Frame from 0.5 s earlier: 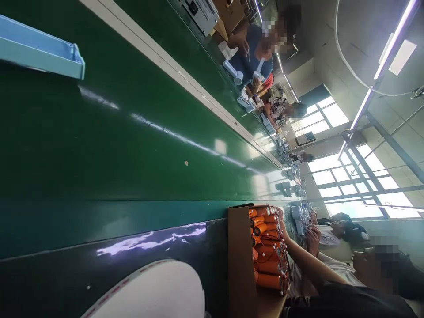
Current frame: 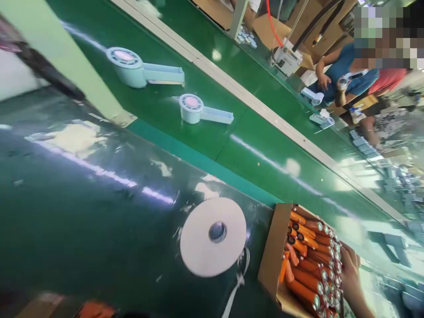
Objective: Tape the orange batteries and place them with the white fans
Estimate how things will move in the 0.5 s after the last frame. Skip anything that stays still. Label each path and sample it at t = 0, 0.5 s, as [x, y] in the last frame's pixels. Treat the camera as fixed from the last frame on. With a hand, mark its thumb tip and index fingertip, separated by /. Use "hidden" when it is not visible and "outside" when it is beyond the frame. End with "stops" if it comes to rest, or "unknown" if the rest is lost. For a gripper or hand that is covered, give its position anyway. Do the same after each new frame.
right hand: [329, 255]/[330, 245] [322, 247]/[323, 237]

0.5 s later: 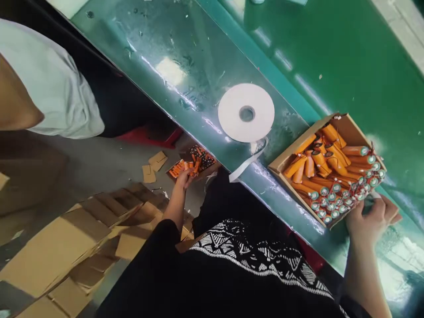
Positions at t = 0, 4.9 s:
left hand: [194, 159]/[194, 159] [210, 185]/[203, 166]

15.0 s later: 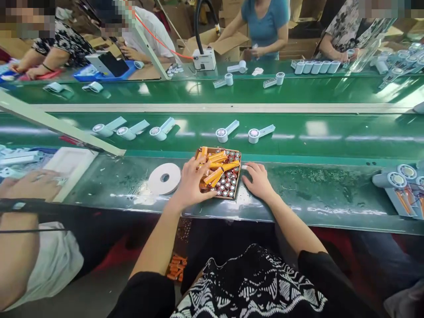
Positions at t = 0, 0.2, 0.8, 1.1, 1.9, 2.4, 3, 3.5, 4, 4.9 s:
white tape roll: [164, 178] [167, 176] [161, 175] [161, 175] [161, 175] [161, 176] [177, 173] [113, 154] [145, 164] [192, 179]
orange battery with wire lead: hidden hidden [270, 147] [232, 175] [221, 218] [238, 209] [199, 228] [209, 235] [227, 179] [260, 169]
left hand: [213, 188]/[208, 163] [173, 183]/[173, 173] [211, 179]/[214, 171] [211, 191]/[202, 174] [206, 201]/[210, 206] [175, 184]/[172, 178] [174, 193]/[175, 185] [158, 172]/[136, 162] unknown
right hand: [244, 176]/[241, 168] [240, 171]/[236, 161] [263, 144]/[263, 142] [230, 174]/[231, 169] [222, 222]/[216, 209] [238, 220]/[235, 202] [202, 250]/[192, 235] [215, 252]/[210, 242] [217, 194]/[221, 179] [246, 173]/[253, 155]

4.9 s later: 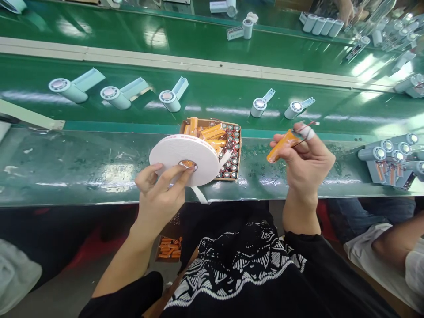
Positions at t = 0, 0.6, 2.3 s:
white tape roll: [184, 161] [195, 160] [127, 179]
orange battery with wire lead: [282, 146] [243, 156] [321, 146]
left hand: [178, 179]/[194, 167] [198, 184]/[203, 170] unknown
right hand: [263, 151]/[271, 128] [232, 166]/[238, 140] [317, 148]/[332, 142]

